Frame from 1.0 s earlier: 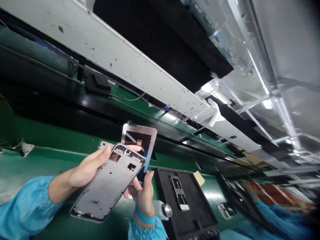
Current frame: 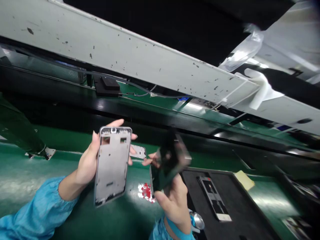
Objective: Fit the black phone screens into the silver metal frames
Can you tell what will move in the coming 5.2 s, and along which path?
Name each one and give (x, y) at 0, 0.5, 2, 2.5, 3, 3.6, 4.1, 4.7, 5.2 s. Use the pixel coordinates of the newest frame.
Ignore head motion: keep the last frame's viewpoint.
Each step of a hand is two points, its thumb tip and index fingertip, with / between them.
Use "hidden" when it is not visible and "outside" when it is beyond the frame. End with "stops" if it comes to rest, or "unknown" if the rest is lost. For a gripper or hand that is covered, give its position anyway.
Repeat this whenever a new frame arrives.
silver metal phone frame: (113, 165) (100, 143) (111, 152) (114, 145) (131, 178) (132, 184) (125, 168) (98, 146) (99, 151)
black phone screen: (169, 162) (132, 163) (118, 150) (111, 142) (120, 174) (123, 182) (116, 165) (95, 145) (96, 149)
left hand: (97, 129)/(123, 120) (80, 114)/(99, 105) (108, 136)/(114, 122) (113, 128)/(121, 118) (133, 145)/(149, 158) (134, 152)/(148, 157) (136, 139)/(139, 138) (88, 110)/(98, 107) (87, 114)/(95, 110)
right hand: (152, 189)/(154, 155) (131, 189)/(131, 160) (113, 180)/(123, 146) (102, 171)/(114, 143) (154, 153)/(130, 161) (151, 159)/(145, 180) (148, 149)/(134, 163) (112, 171)/(116, 188) (102, 187)/(102, 204)

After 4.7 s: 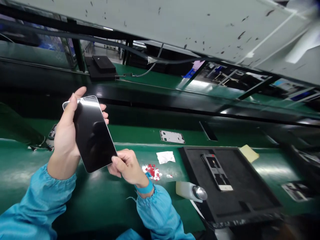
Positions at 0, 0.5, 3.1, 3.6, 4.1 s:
black phone screen: (92, 134) (94, 137) (170, 129) stops
black phone screen: (217, 172) (217, 172) (217, 160) (218, 160) (215, 162)
right hand: (110, 158)/(118, 173) (101, 175)/(105, 189) (235, 171)/(236, 172) (237, 172)/(237, 174) (228, 171)/(230, 170)

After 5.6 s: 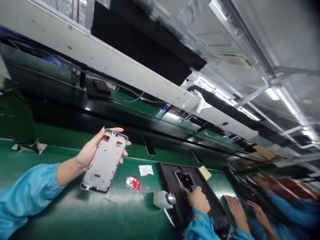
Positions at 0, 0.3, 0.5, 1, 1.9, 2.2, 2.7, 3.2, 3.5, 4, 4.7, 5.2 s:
silver metal phone frame: (105, 161) (84, 157) (92, 160) (89, 154) (117, 153) (107, 137) (99, 147) (97, 134) (97, 117) (79, 109) (99, 121) (107, 120)
black phone screen: hidden hidden (176, 174) (116, 128) (130, 145) (122, 122) (125, 129) (133, 131) (135, 136) (118, 140) (114, 136) (110, 130)
left hand: (106, 126)/(123, 129) (95, 122)/(116, 131) (103, 126)/(124, 137) (106, 130)/(120, 131) (123, 152)/(128, 144) (122, 127)/(128, 122) (112, 120)/(130, 130) (101, 112)/(124, 122) (90, 101)/(111, 106) (79, 92)/(96, 93) (103, 117)/(109, 108) (106, 119)/(112, 109)

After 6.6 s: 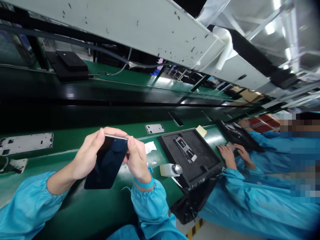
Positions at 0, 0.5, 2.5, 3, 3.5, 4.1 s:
silver metal phone frame: (106, 163) (92, 139) (142, 119) hidden hidden hidden
black phone screen: (106, 163) (95, 140) (154, 121) (160, 119) stops
silver metal phone frame: (154, 129) (154, 129) (154, 129) (161, 123) (156, 117) (109, 138)
left hand: (105, 129)/(127, 137) (67, 100)/(93, 108) (145, 110)/(139, 105) (178, 124)/(175, 119) (179, 113)/(173, 108) (117, 109)/(136, 112)
right hand: (130, 136)/(119, 155) (109, 140)/(98, 139) unknown

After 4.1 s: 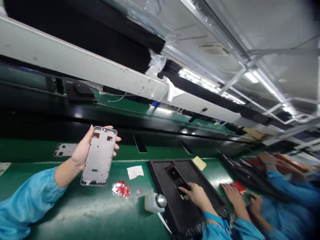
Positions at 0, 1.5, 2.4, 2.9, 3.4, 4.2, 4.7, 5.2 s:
silver metal phone frame: (99, 156) (117, 175) (103, 164) (104, 180) (103, 170) (105, 147) (101, 147) (102, 158)
black phone screen: (178, 180) (122, 150) (108, 128) (119, 148) (148, 166) (104, 159) (108, 160) (98, 150)
left hand: (97, 123)/(114, 128) (117, 172)/(126, 148) (81, 118)/(109, 127) (86, 126)/(115, 138) (69, 120)/(101, 125) (51, 113)/(71, 103) (68, 118)/(78, 115) (92, 129)/(93, 127)
right hand: (180, 185)/(185, 189) (131, 143)/(129, 143) (120, 174)/(125, 182) (124, 156)/(111, 174) (127, 195)/(120, 161) (95, 184)/(98, 154) (95, 178)/(102, 151) (88, 169)/(101, 142)

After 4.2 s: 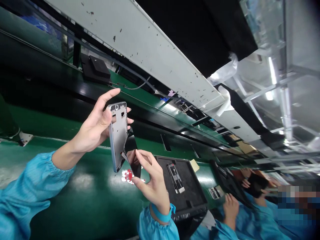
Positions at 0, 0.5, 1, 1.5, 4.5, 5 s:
silver metal phone frame: (118, 135) (123, 135) (129, 147) (123, 148) (126, 159) (138, 144)
black phone screen: (132, 153) (135, 154) (131, 145) (124, 147) (126, 159) (138, 143)
left hand: (114, 106)/(120, 93) (126, 114)/(124, 108) (139, 128)/(133, 122) (128, 113)/(135, 121) (142, 123)/(141, 133) (148, 127)/(146, 132)
right hand: (130, 179)/(134, 151) (130, 173)/(131, 146) (123, 164)/(132, 137) (134, 148)/(138, 127) (140, 134)/(134, 151) (215, 196)/(195, 176)

